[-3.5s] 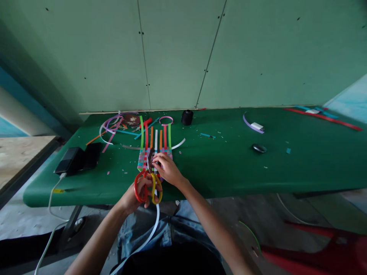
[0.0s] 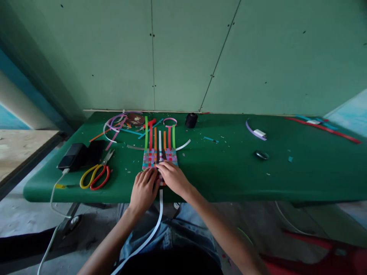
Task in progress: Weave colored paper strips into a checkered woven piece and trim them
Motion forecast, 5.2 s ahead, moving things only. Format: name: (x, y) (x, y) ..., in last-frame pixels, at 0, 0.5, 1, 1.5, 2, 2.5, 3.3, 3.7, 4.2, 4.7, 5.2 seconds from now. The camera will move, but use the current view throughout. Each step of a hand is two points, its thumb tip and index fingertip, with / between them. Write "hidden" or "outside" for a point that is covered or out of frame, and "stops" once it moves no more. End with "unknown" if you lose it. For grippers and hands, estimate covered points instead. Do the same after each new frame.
multicolored checkered woven piece: (161, 163) (161, 164) (162, 167) (160, 169) (160, 168) (160, 171) stops
left hand: (158, 180)/(160, 170) (155, 182)/(158, 171) (158, 186)/(161, 176) (157, 186)/(158, 180) (159, 174)/(160, 169) stops
right hand: (164, 169)/(155, 166) (176, 192)/(164, 186) (187, 165)/(183, 163) (155, 169)/(154, 163) (157, 149)/(152, 148) (155, 153)/(146, 149) (153, 155)/(149, 154) (155, 156)/(151, 155) (156, 156)/(151, 157) (155, 157)/(150, 158) (155, 155)/(150, 154)

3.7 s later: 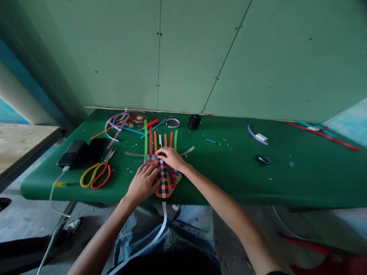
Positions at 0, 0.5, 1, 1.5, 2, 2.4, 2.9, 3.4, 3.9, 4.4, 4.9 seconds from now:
right hand: (158, 156)/(154, 155) (158, 156)/(153, 157) (157, 157)/(152, 158) (158, 155)/(153, 154) (158, 155)/(154, 156) (159, 156)/(153, 153) (159, 156)/(153, 153) (158, 159)/(151, 154) (160, 165)/(158, 164) (160, 164)/(160, 166) (160, 166)/(160, 169)

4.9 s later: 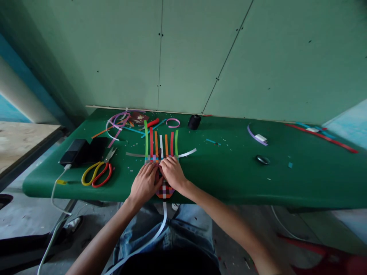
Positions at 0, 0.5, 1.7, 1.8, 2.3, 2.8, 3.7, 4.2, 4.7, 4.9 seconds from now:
left hand: (161, 177)/(161, 165) (160, 177)/(160, 164) (156, 166)/(162, 159) (155, 165)/(160, 158) (150, 162)/(157, 156) (150, 161)/(157, 157) (154, 162)/(156, 157) (154, 170)/(156, 157) (153, 177)/(156, 157) (153, 177)/(156, 156)
right hand: (160, 165)/(160, 168) (160, 171)/(160, 174) (156, 185)/(156, 185) (157, 185)/(156, 185) (160, 181)/(156, 181) stops

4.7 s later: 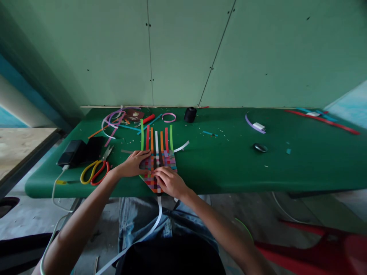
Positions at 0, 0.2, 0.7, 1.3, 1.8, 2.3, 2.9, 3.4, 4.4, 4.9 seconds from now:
left hand: (150, 172)/(153, 152) (151, 172)/(153, 152) (152, 171)/(153, 157) stops
right hand: (157, 177)/(152, 176) (157, 176)/(151, 175) (150, 156)/(146, 156) (150, 160)/(146, 158) (155, 153)/(151, 151) (157, 156)/(151, 153) (157, 156)/(151, 154) (157, 158)/(152, 152) (157, 158)/(158, 160) (157, 158)/(159, 161)

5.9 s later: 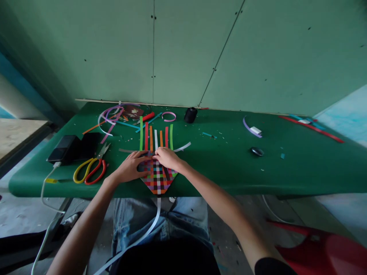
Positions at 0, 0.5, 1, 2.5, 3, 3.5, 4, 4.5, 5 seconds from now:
right hand: (153, 156)/(157, 161) (154, 163)/(155, 160) (159, 163)/(157, 164) (158, 161)/(156, 162) (156, 157)/(156, 159) (157, 157)/(157, 160) (160, 161)/(158, 161) (157, 163)/(158, 161) (158, 159)/(157, 160)

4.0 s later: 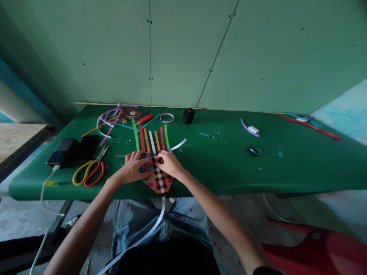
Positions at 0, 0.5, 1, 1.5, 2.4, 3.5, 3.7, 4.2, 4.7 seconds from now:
right hand: (158, 162)/(156, 162) (155, 164)/(156, 162) (157, 160)/(155, 161) (155, 158)/(155, 161) (159, 164)/(156, 165) (161, 180)/(159, 180) (162, 181)/(159, 181) (160, 176)/(165, 184) (158, 181)/(159, 175)

